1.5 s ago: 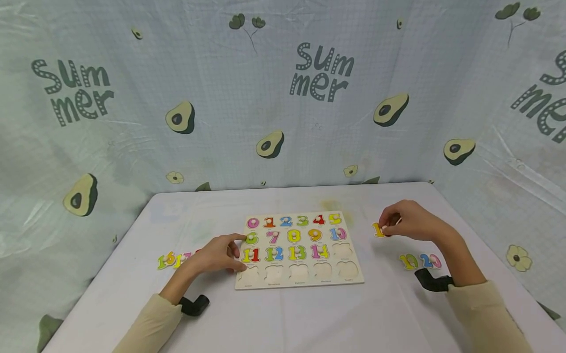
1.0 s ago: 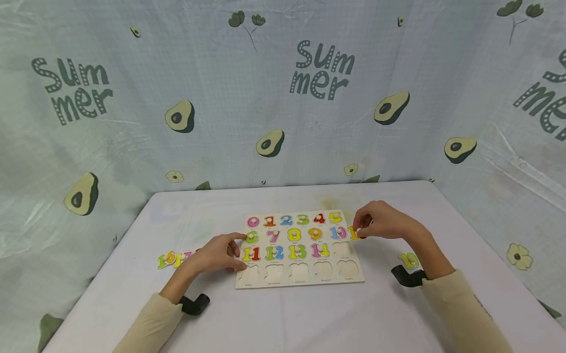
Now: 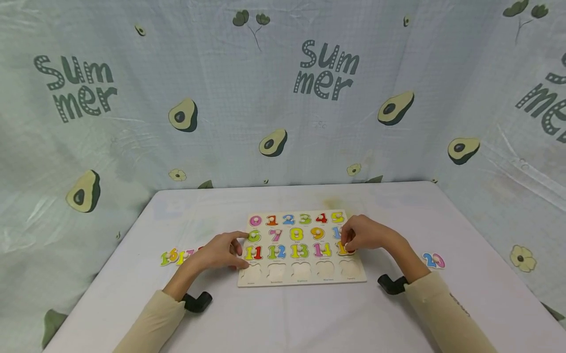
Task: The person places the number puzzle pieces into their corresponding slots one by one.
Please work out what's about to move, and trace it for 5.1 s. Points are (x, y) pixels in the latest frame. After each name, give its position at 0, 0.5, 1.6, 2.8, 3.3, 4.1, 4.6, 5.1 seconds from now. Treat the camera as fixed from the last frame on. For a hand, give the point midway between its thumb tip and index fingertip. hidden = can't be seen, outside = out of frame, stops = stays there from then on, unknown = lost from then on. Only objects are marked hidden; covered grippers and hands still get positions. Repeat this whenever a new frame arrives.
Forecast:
number 16 puzzle piece: (170, 257) (170, 257) (170, 257) (170, 257) (170, 257) (170, 257) (173, 248) (190, 246)
left hand: (245, 250) (245, 250) (238, 241) (165, 251) (166, 256) (167, 256) (171, 250) (187, 250)

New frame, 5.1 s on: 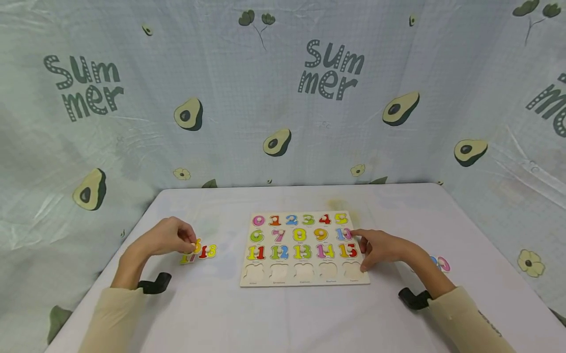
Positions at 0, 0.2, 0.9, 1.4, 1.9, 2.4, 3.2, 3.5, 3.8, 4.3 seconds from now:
number 16 puzzle piece: (193, 245) (201, 248) (233, 258) (245, 266) (247, 273) (252, 273) stops
left hand: (190, 249) (198, 251) (228, 259) (241, 264) (244, 272) (250, 273) (254, 274) (252, 275) (250, 276) (248, 270)

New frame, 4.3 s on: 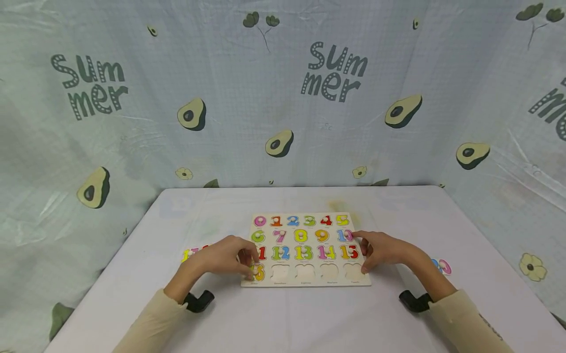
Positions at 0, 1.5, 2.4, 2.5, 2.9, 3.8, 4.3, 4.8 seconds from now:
number 17 puzzle piece: (188, 255) (189, 256) (189, 254) (189, 254) (190, 251) (215, 249) (232, 253) (247, 255)
left hand: (249, 270) (191, 255) (188, 255) (187, 254) (191, 252) (214, 251) (230, 255) (246, 257)

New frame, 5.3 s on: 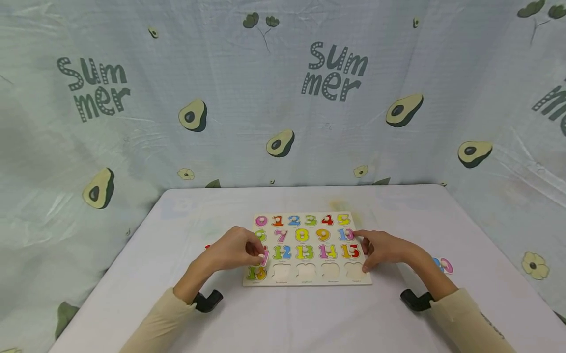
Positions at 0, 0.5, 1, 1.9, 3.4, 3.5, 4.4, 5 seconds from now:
number 17 puzzle piece: (261, 258) (273, 267) (278, 271) stops
left hand: (258, 260) (272, 268) (277, 272) (283, 273) (262, 246) (256, 241) (211, 239) (208, 250)

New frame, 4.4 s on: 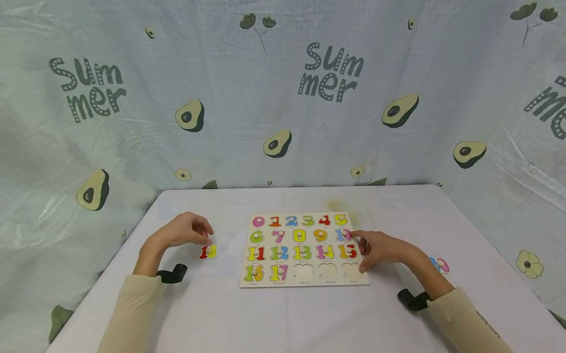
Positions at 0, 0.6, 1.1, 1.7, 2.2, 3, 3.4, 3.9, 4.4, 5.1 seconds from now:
number 18 puzzle piece: (208, 252) (208, 252) (209, 252) (209, 252) (215, 247) (238, 242) (249, 240) (261, 246) (273, 252) (293, 262)
left hand: (208, 240) (205, 251) (207, 252) (207, 252) (214, 246) (236, 243) (246, 242) (259, 247) (270, 254) (291, 262)

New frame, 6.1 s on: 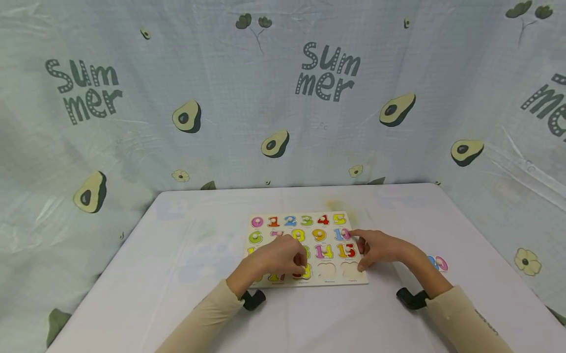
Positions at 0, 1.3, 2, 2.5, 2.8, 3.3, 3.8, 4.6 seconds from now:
number 19 puzzle piece: hidden hidden (413, 265) (413, 265) (413, 265) (413, 262) (413, 262) (393, 255)
left hand: (301, 271) (301, 271) (262, 223) (250, 229) stops
right hand: (348, 252) (348, 251) (349, 251) (368, 230) (388, 242) (409, 267) (410, 266) (390, 256)

